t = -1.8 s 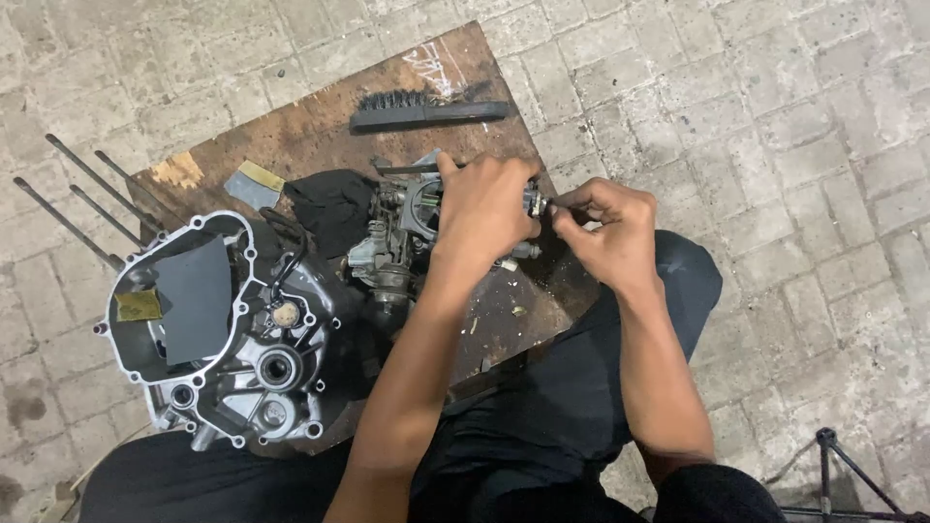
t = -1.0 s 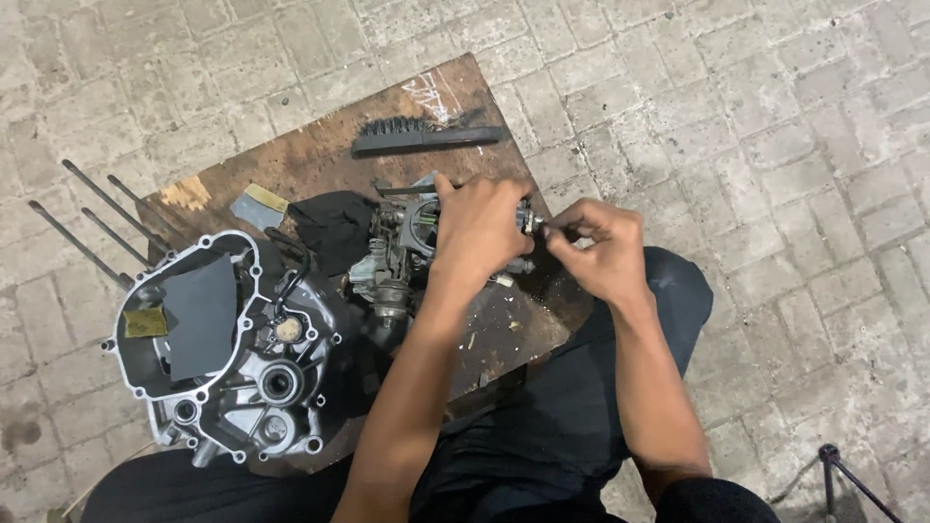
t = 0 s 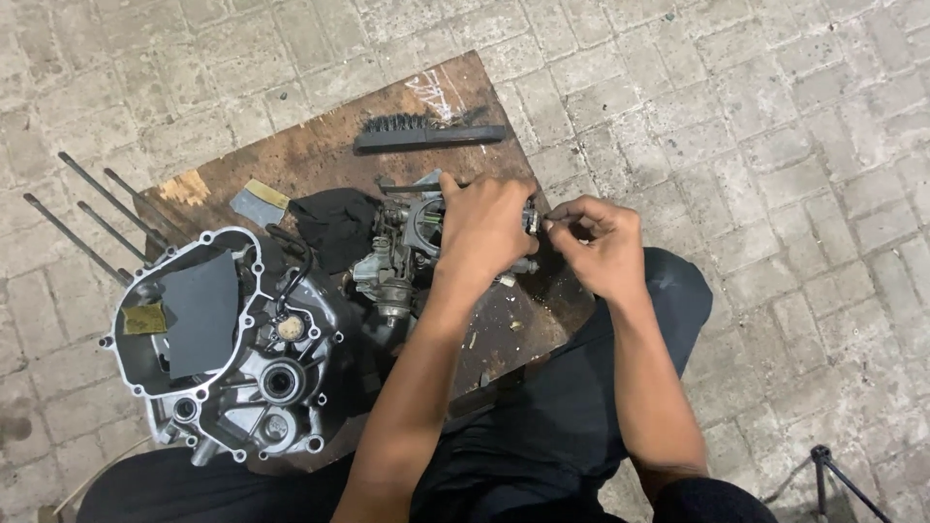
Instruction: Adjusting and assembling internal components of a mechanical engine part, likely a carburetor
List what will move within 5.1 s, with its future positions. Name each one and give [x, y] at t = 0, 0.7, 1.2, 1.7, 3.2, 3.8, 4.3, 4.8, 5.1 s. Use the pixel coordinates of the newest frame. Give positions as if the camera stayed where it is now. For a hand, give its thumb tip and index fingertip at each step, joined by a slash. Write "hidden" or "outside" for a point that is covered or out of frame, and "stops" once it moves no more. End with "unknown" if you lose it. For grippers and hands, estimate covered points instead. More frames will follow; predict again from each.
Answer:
gray metal carburetor: [437, 241] [439, 238] [439, 237] [436, 240] [439, 240] [438, 244] [445, 269] stops
small folded sandpaper scrap: [545, 221] [543, 218] hidden hidden hidden [561, 206] [554, 230] hidden hidden
left hand: [526, 240]/[528, 197] [528, 237]/[528, 193] [529, 240]/[527, 196] [529, 237]/[527, 190] [531, 238]/[528, 196] [535, 246]/[528, 199] [529, 274]/[532, 211] [524, 284]/[528, 202] [521, 280]/[529, 196]
right hand: [555, 228]/[551, 221] [543, 226]/[550, 219] [547, 220]/[549, 220] [543, 225]/[547, 215] [559, 216]/[554, 212] [566, 206]/[567, 202] [550, 233]/[554, 228] [537, 260]/[540, 258] [534, 270]/[538, 263]

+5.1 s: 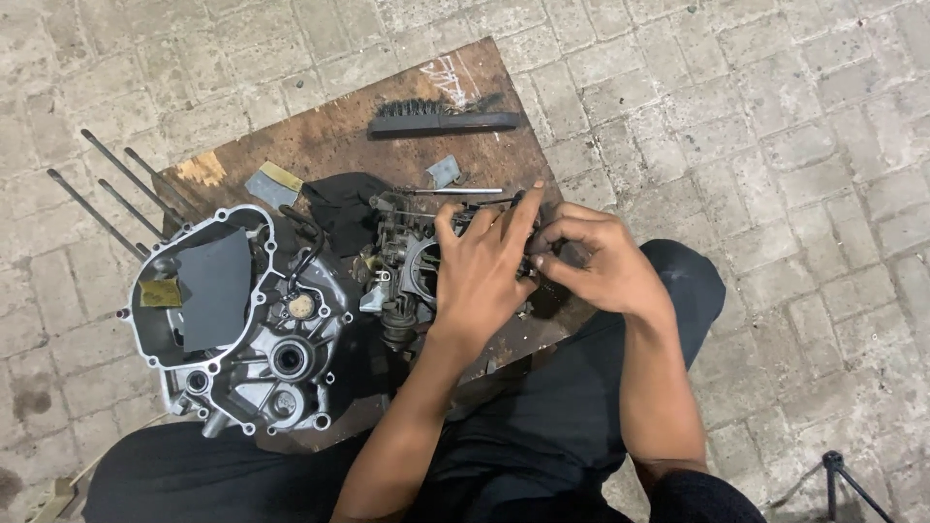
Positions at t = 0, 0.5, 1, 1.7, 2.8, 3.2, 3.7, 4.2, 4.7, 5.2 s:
small folded sandpaper scrap: hidden hidden [571, 209] [556, 240] [555, 238] [552, 239] hidden hidden hidden hidden
left hand: [525, 272]/[535, 186] [521, 264]/[539, 187] [538, 274]/[541, 186] [542, 270]/[538, 205] [539, 268]/[537, 204] [537, 269]/[538, 202] [537, 268]/[535, 204] [537, 268]/[535, 202] [537, 266]/[533, 201] [536, 268]/[524, 209]
right hand: [538, 261]/[542, 254] [538, 263]/[542, 250] [573, 212]/[576, 208] [568, 238]/[565, 238] [568, 244]/[561, 235] [568, 246]/[564, 234] [563, 241]/[553, 231] [551, 238]/[550, 243] [553, 233]/[556, 245] [567, 214]/[564, 226]

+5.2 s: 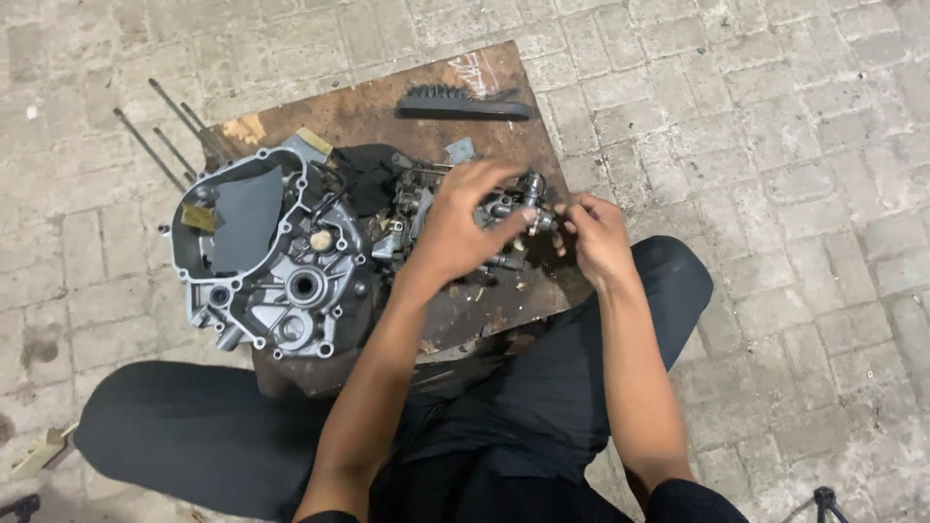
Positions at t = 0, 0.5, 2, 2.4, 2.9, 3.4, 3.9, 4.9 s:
small folded sandpaper scrap: hidden [525, 257] [509, 235] [507, 236] [550, 223] [533, 241] [532, 244] [529, 291]
left hand: [536, 216]/[529, 172] [510, 287]/[505, 215] [495, 259]/[504, 188] [494, 259]/[504, 187] [495, 258]/[504, 188] [496, 252]/[506, 187] [497, 253]/[506, 187] [521, 303]/[516, 306]
right hand: [566, 207]/[562, 218] [529, 257]/[531, 264] [516, 239]/[515, 228] [514, 239]/[513, 231] [563, 229]/[554, 221] [541, 243]/[535, 235] [540, 245]/[537, 238] [532, 296]/[539, 289]

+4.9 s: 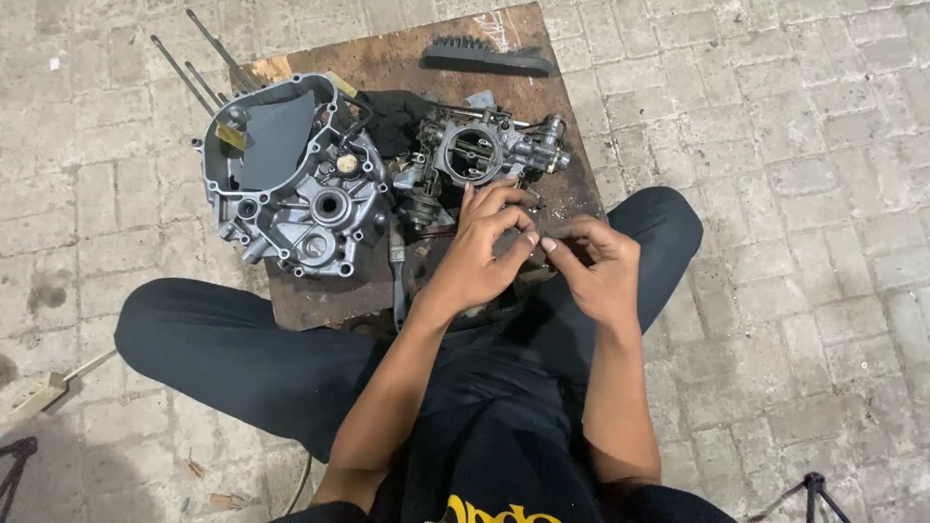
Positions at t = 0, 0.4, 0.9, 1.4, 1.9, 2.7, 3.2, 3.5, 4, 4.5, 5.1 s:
small folded sandpaper scrap: [541, 238] [544, 241] [540, 211] hidden hidden hidden hidden hidden [568, 207] hidden hidden
left hand: [536, 238]/[530, 242] [541, 237]/[531, 239] [519, 219]/[542, 164] [521, 207]/[535, 146] stops
right hand: [543, 243]/[551, 237] [549, 246]/[550, 248] [551, 212]/[544, 224] [561, 204]/[548, 213] [562, 205]/[554, 212] [557, 198]/[557, 206] [557, 195]/[556, 200] [553, 195]/[555, 205] [578, 210]/[577, 211] [554, 192]/[552, 183] [553, 192]/[550, 188]

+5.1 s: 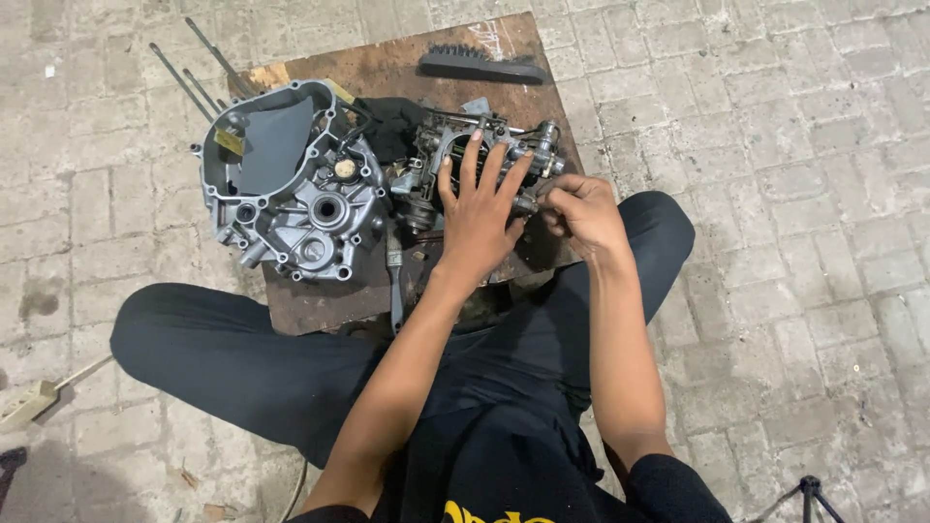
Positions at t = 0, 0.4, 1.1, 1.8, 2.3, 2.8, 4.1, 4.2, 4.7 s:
gray metal carburetor: [474, 171] [473, 173] [473, 175] [472, 175] [473, 178] [471, 178] [471, 169] [468, 168] [466, 152]
left hand: [515, 219]/[528, 156] [515, 219]/[527, 157] [520, 231]/[527, 158] [517, 234]/[526, 158] [519, 234]/[526, 160] [519, 236]/[525, 160] [516, 206]/[533, 156] [518, 202]/[533, 154] [522, 184]/[528, 142]
right hand: [546, 200]/[543, 195] [547, 198]/[544, 196] [547, 198]/[547, 199] [545, 208]/[549, 208] [543, 205]/[543, 202] [542, 204]/[549, 199] [557, 191]/[562, 188] [553, 199]/[560, 195] [555, 193]/[563, 184]

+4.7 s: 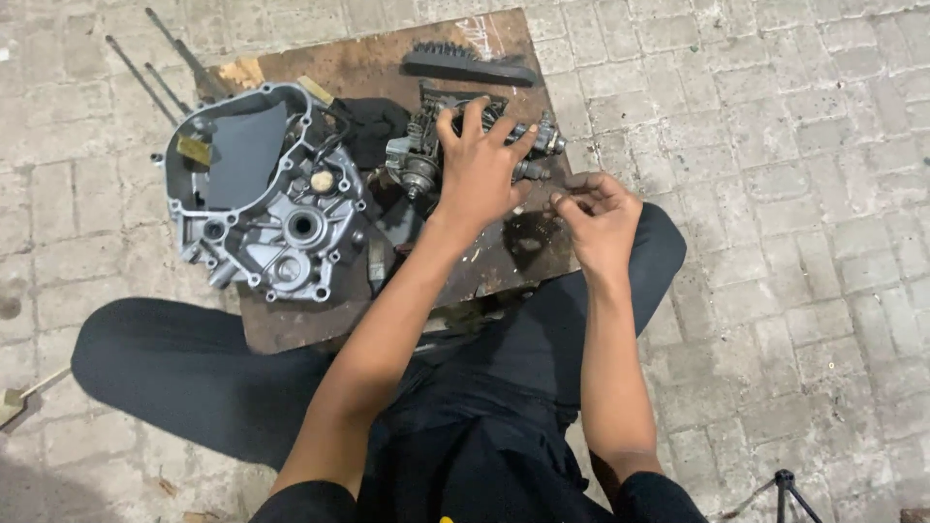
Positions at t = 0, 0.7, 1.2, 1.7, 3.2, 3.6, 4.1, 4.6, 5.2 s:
gray metal carburetor: [466, 147] [468, 164] [471, 157] [468, 168] stops
small folded sandpaper scrap: [552, 195] [548, 188] [553, 185] [551, 194] [546, 203] [546, 202] [546, 210] [538, 179] [538, 188]
left hand: [525, 183]/[533, 138] [526, 190]/[533, 141] [532, 187]/[538, 139] [533, 197]/[537, 145] [533, 195]/[536, 147] [531, 196]/[537, 144] [530, 200]/[536, 148] [531, 200]/[537, 148] [524, 204]/[537, 150]
right hand: [560, 194]/[568, 184] [547, 195]/[548, 192] [561, 187]/[563, 185] [557, 195]/[558, 194] [557, 206]/[567, 213] [556, 201]/[565, 210] [564, 212]/[577, 218] [542, 178]/[549, 168] [535, 196]/[543, 186]

